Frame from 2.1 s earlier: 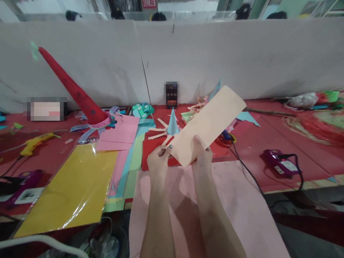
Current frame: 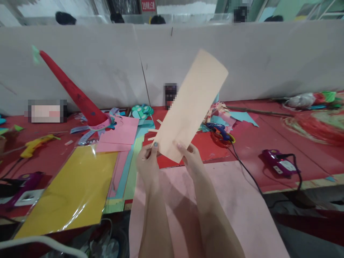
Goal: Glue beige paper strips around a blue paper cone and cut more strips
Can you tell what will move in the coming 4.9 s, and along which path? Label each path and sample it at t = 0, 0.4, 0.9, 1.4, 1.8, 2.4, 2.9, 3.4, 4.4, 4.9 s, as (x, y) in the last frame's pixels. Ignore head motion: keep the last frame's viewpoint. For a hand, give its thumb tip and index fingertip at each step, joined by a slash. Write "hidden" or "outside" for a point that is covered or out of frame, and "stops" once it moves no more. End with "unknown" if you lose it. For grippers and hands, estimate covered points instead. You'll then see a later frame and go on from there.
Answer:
beige paper sheet: (191, 108) (203, 109) (198, 113) (203, 115) (201, 120) (200, 119) (193, 124) (198, 125) (193, 127) (188, 133)
left hand: (156, 143)/(156, 144) (161, 143)/(161, 144) (162, 142)/(163, 144) stops
right hand: (177, 143)/(173, 139) (176, 143)/(174, 140) (186, 138)/(184, 132) (197, 136)/(191, 135) (204, 137)/(198, 142) (200, 136)/(202, 130) (189, 140)/(195, 131) (192, 139)/(192, 136) (192, 138)/(194, 134) (193, 137)/(194, 131)

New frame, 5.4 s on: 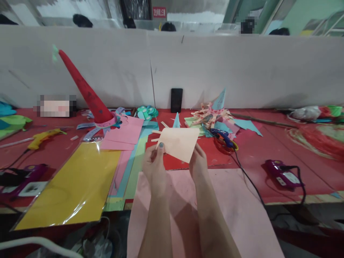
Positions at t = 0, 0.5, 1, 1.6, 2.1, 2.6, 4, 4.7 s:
beige paper sheet: (181, 142) (186, 141) (190, 138) (193, 139) (191, 139) (174, 137) (184, 138) (182, 142)
left hand: (161, 144)/(162, 146) (170, 145)/(171, 148) (177, 146)/(177, 144) (178, 146)/(180, 146) (179, 145)/(181, 148) (161, 144)/(162, 147) (172, 146)/(173, 149) (169, 148)/(170, 150)
right hand: (190, 144)/(186, 144) (174, 149)/(170, 150) (182, 149)/(181, 157) (184, 146)/(180, 140) (203, 145)/(195, 140) (213, 141)/(203, 138) (195, 142)/(190, 140) (193, 142)/(190, 142)

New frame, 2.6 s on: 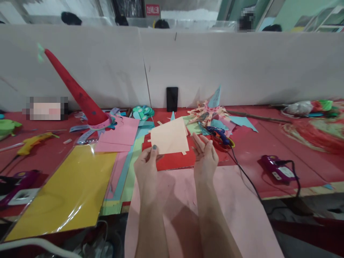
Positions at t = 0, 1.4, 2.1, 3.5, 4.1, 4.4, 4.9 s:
beige paper sheet: (170, 137) (180, 138) (178, 142) (184, 149) (188, 140) (185, 138) (176, 140)
left hand: (157, 145)/(158, 148) (168, 147)/(170, 149) (165, 148)/(167, 151) (171, 158)/(169, 148) (172, 162)/(170, 151) (173, 161)/(176, 159) (164, 155)/(167, 164)
right hand: (209, 140)/(199, 137) (191, 142)/(187, 139) (189, 142)/(186, 141) (188, 145)/(185, 141) (191, 146)/(189, 142) (187, 149)/(185, 143) (184, 144)/(177, 149)

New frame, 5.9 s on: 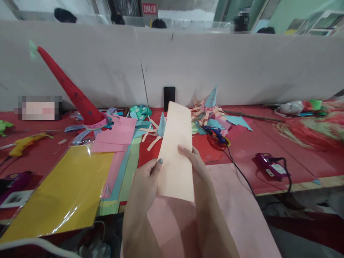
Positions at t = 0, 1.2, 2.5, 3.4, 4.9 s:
beige paper sheet: (177, 149) (187, 140) (172, 130) (169, 133) (172, 134)
left hand: (162, 159)/(163, 173) (167, 163)/(165, 176) (167, 139)/(170, 146) (173, 141)/(177, 148) (174, 142)/(179, 153)
right hand: (179, 146)/(175, 144) (198, 138)/(190, 140) (173, 139)/(166, 146) (182, 139)/(171, 145) unknown

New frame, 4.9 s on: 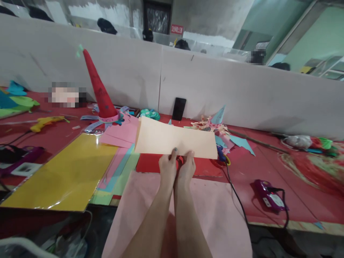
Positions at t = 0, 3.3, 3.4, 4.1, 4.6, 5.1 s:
beige paper sheet: (176, 140) (168, 146) (167, 146) (179, 143) (174, 144) (182, 145)
left hand: (177, 148)/(179, 160) (159, 149)/(165, 144) (159, 149)/(166, 144) (159, 149)/(165, 143) (157, 150)/(167, 144) (154, 150)/(161, 143)

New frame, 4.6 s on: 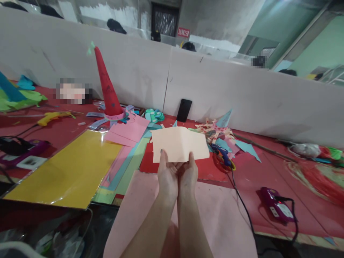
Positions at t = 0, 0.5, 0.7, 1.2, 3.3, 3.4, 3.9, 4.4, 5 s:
beige paper sheet: (180, 145) (188, 146) (194, 148) (190, 147) (214, 154) (213, 153) (200, 152) (184, 145) (187, 143)
left hand: (164, 150)/(173, 145) (160, 150)/(167, 144) (160, 150)/(166, 144) (183, 152)/(182, 151) (160, 153)/(169, 145) (161, 154)/(168, 145) (157, 154)/(165, 144) (169, 152)/(173, 147) (179, 151)/(182, 152)
right hand: (191, 151)/(182, 146) (196, 155)/(191, 151) (200, 156)/(196, 152) (198, 156)/(191, 151) unknown

